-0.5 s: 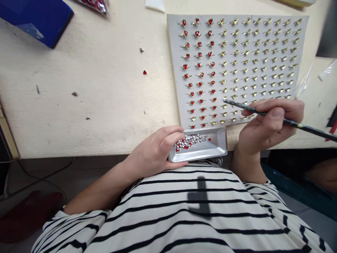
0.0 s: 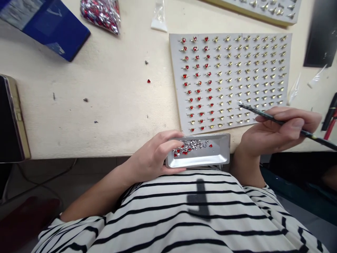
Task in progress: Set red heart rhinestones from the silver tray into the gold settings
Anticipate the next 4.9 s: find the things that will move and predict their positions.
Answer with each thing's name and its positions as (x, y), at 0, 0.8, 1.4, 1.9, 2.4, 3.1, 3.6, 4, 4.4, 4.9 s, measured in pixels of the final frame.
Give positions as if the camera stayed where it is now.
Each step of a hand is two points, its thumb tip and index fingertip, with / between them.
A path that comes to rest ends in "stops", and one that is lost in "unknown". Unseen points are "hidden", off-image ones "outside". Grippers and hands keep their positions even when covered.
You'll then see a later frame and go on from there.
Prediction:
silver rectangular tray: (198, 151) (173, 123) (164, 110) (163, 105) (181, 111) (204, 118) (197, 125) (191, 130) (183, 138) (185, 139)
dark wax-tipped picker pencil: (290, 125) (322, 106) outside outside (333, 125) (297, 124) outside (316, 88) (323, 96) (330, 82)
clear plastic cone with white glue: (294, 91) (294, 91) (294, 91) (294, 91) (294, 91) (294, 91) (294, 91) (294, 91) (322, 80) (295, 96)
left hand: (184, 167)/(184, 146) (167, 144)/(151, 115) (163, 136)/(137, 103) (158, 131)/(127, 92) (173, 138)/(159, 103) (190, 144)/(186, 107) (182, 147)/(179, 114) (176, 151)/(170, 121) (170, 155)/(164, 130) (170, 157)/(164, 132)
right hand: (302, 122)/(276, 118) (306, 93)/(286, 96) (320, 72)/(294, 79) outside/(315, 94) outside/(292, 114) (270, 108)/(244, 116) outside (305, 91)/(297, 84) (313, 96)/(309, 85) (316, 84)/(313, 78)

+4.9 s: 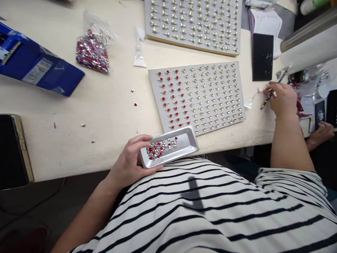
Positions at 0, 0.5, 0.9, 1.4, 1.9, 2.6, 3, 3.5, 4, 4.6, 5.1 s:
silver rectangular tray: (169, 147) (169, 147) (167, 148) (170, 152) stops
dark wax-tipped picker pencil: (274, 89) (265, 92) (250, 97) (208, 118) (196, 131) (195, 131) (195, 130) (195, 129) stops
small plastic glue cone: hidden hidden (250, 90) (207, 117) (193, 132) stops
left hand: (159, 163)/(151, 144) (160, 163)/(150, 145) (158, 165)/(147, 146) (162, 169)/(155, 149) (163, 170)/(158, 151) stops

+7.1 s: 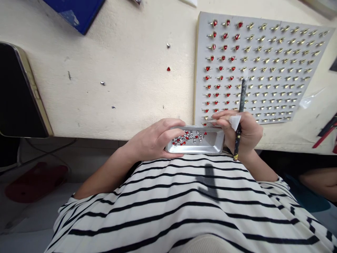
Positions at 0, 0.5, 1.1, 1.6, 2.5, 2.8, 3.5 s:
dark wax-tipped picker pencil: (240, 116) (250, 117) (241, 118) (239, 119) (237, 118) (238, 118) (240, 117)
small plastic glue cone: (231, 122) (240, 126) (229, 129) (227, 130) stops
right hand: (215, 123)/(218, 122) (219, 128)/(229, 122) (215, 128)/(220, 127) (217, 128)/(218, 127) (216, 129)/(215, 125) (215, 129)/(216, 125) (217, 126)/(218, 122)

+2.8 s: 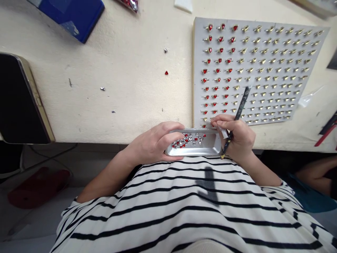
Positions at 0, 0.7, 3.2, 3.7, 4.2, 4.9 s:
silver rectangular tray: (194, 142) (194, 142) (202, 144) stops
dark wax-tipped picker pencil: (237, 119) (239, 118) hidden hidden (249, 154) hidden
left hand: (183, 156)/(182, 138) (183, 156)/(183, 139) (188, 154)/(191, 140) (189, 154)/(193, 142) stops

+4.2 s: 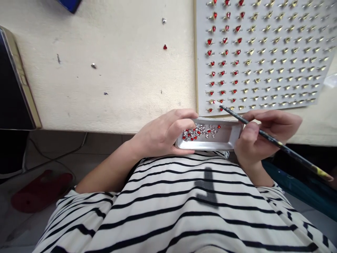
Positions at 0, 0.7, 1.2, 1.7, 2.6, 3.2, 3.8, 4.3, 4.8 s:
silver rectangular tray: (208, 134) (208, 134) (208, 135) (208, 135) (208, 134) (208, 134) (209, 134) (222, 138) (232, 144)
dark wax-tipped picker pencil: (271, 139) hidden hidden hidden (265, 137) (268, 138) (276, 140) (283, 155) (289, 169)
left hand: (192, 149)/(196, 128) (193, 150)/(197, 129) (193, 149)/(196, 129) (193, 150)/(197, 129) (193, 149)/(196, 129) (193, 150)/(197, 129) (194, 149)/(198, 128) (205, 156)/(210, 133) (211, 159)/(222, 140)

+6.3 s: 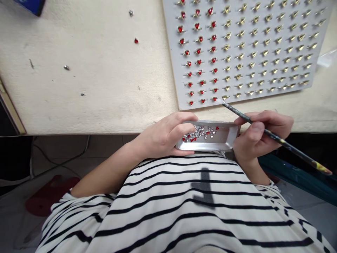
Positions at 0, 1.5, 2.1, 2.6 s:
silver rectangular tray: (207, 136) (208, 132) (123, 76) (91, 63)
dark wax-tipped picker pencil: (274, 136) (304, 128) outside outside
left hand: (194, 153)/(197, 131) (191, 152)/(190, 130) (133, 113)/(79, 78) (119, 96)/(67, 73)
right hand: (252, 124)/(250, 119) (296, 119)/(289, 111) (335, 57)/(323, 54) outside/(333, 28)

